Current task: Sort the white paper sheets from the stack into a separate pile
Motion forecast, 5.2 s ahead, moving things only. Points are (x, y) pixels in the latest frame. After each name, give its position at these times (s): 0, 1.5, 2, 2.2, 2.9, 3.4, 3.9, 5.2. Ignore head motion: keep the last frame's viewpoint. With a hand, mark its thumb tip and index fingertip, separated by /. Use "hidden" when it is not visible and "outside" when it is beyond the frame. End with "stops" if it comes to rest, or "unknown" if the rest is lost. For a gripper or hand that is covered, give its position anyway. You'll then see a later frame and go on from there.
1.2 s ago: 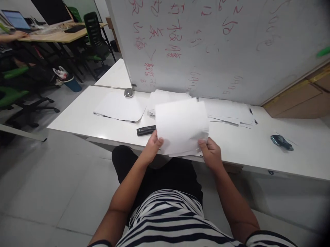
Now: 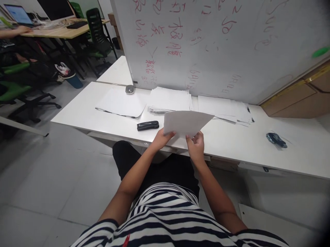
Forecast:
white paper sheets: (186, 124) (177, 144) (169, 143) (170, 144) (171, 143) (219, 134) (209, 140) (222, 107)
left hand: (176, 132)/(175, 129) (156, 130)/(152, 125) (152, 119)/(153, 117) (158, 107)/(156, 112) (144, 110)/(148, 114) (150, 121)/(149, 127) (155, 133)/(151, 126) (154, 131)/(147, 127)
right hand: (188, 135)/(194, 127) (189, 149)/(188, 149) (180, 146)/(179, 145) (182, 145)/(180, 144) (186, 144)/(185, 142) (224, 141)/(224, 143) (223, 144)/(224, 144) (170, 109)/(172, 108)

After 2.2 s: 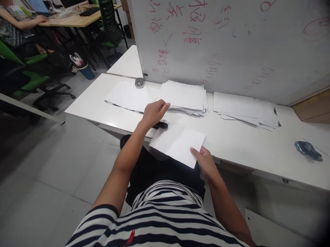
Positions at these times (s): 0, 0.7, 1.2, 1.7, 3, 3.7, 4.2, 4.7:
white paper sheets: (178, 143) (179, 143) (238, 140) (223, 144) (243, 107) stops
left hand: (169, 104)/(166, 109) (154, 106)/(158, 111) (159, 119)/(158, 125) (163, 131)/(159, 124) (163, 129)/(156, 124) stops
right hand: (191, 147)/(190, 145) (196, 146)/(195, 143) (244, 148)/(242, 151) (242, 151)/(242, 150) (181, 106)/(184, 105) (188, 103)/(186, 103) (185, 104)/(185, 104) (184, 106)/(185, 104)

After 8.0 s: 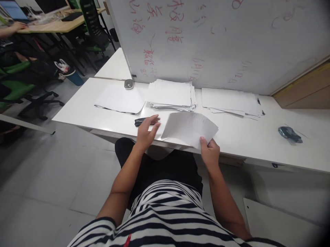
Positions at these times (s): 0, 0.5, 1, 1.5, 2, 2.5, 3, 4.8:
black stapler: (141, 122) (150, 126) (151, 128) (144, 126) (151, 129) (151, 129) (151, 128) (154, 126)
white paper sheets: (189, 130) (179, 139) (166, 143) (167, 143) (166, 146) (169, 143) (170, 142) (228, 93)
left hand: (159, 123)/(159, 115) (155, 128)/(151, 122) (155, 130)/(155, 122) (167, 112)/(162, 120) (147, 106)/(146, 117) (106, 139)/(115, 144) (147, 121)/(145, 117) (153, 116)/(154, 118)
right hand: (200, 138)/(199, 138) (194, 146)/(192, 146) (181, 148)/(178, 146) (181, 150)/(178, 149) (182, 150)/(180, 147) (188, 148)/(188, 150) (189, 146)/(189, 152) unknown

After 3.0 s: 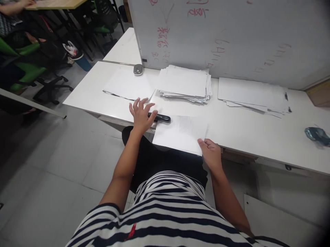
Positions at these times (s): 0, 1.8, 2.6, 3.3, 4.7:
white paper sheets: (181, 134) (249, 92) stops
white paper sheets: hidden (183, 80) (178, 76) (200, 46) (226, 117)
left hand: (157, 111)/(155, 107) (163, 105)/(163, 108) (162, 105)/(162, 107) (160, 103)/(161, 108) (192, 136)/(191, 133)

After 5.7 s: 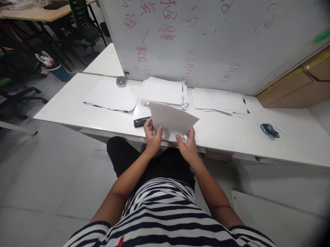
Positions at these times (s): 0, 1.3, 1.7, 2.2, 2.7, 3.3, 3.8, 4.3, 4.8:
black stapler: (141, 122) (150, 119) (149, 124) (150, 125) (141, 123) (146, 126) (146, 126) (142, 124) (148, 125)
white paper sheets: (172, 121) (188, 133) (175, 137) (169, 135) (169, 139) (168, 141) (167, 144) (169, 144) (176, 135)
left hand: (161, 127)/(152, 119) (153, 124)/(150, 118) (151, 127)/(151, 123) (155, 114)/(156, 116) (164, 115)/(164, 112) (163, 111)/(162, 114) (163, 111)/(162, 113) (164, 115)/(162, 114) (152, 127)/(149, 117)
right hand: (177, 137)/(185, 124) (200, 145)/(199, 146) (188, 146)/(187, 151) (181, 146)/(180, 149) (177, 151)/(176, 153) (178, 153)/(176, 158) (175, 158)/(171, 165) (175, 158)/(171, 165) (192, 144)/(191, 147)

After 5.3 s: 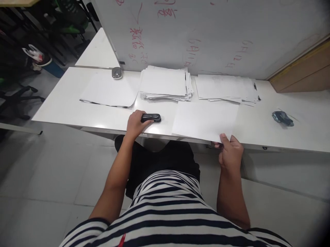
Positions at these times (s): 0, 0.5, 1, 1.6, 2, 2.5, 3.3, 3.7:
black stapler: (151, 118) (150, 117) (149, 116) (147, 116) (147, 116) (146, 115) (142, 115) (142, 115)
white paper sheets: (205, 121) (222, 85) (224, 87) stops
white paper sheets: hidden hidden (164, 81) (163, 83) (164, 80) (164, 79) (180, 116) (186, 109)
left hand: (151, 121)/(146, 115) (150, 119)/(144, 114) (149, 119)/(142, 116) (148, 118)/(142, 116) (148, 118)/(142, 116) (148, 118)/(142, 114) (168, 117)/(166, 113) (171, 117)/(166, 112)
right hand: (221, 134)/(219, 137) (240, 86)/(241, 88) (172, 97)/(172, 90) (175, 96)/(174, 93) (176, 91)/(175, 94) (182, 90)/(183, 91) (193, 126)/(195, 116) (190, 123)/(194, 118)

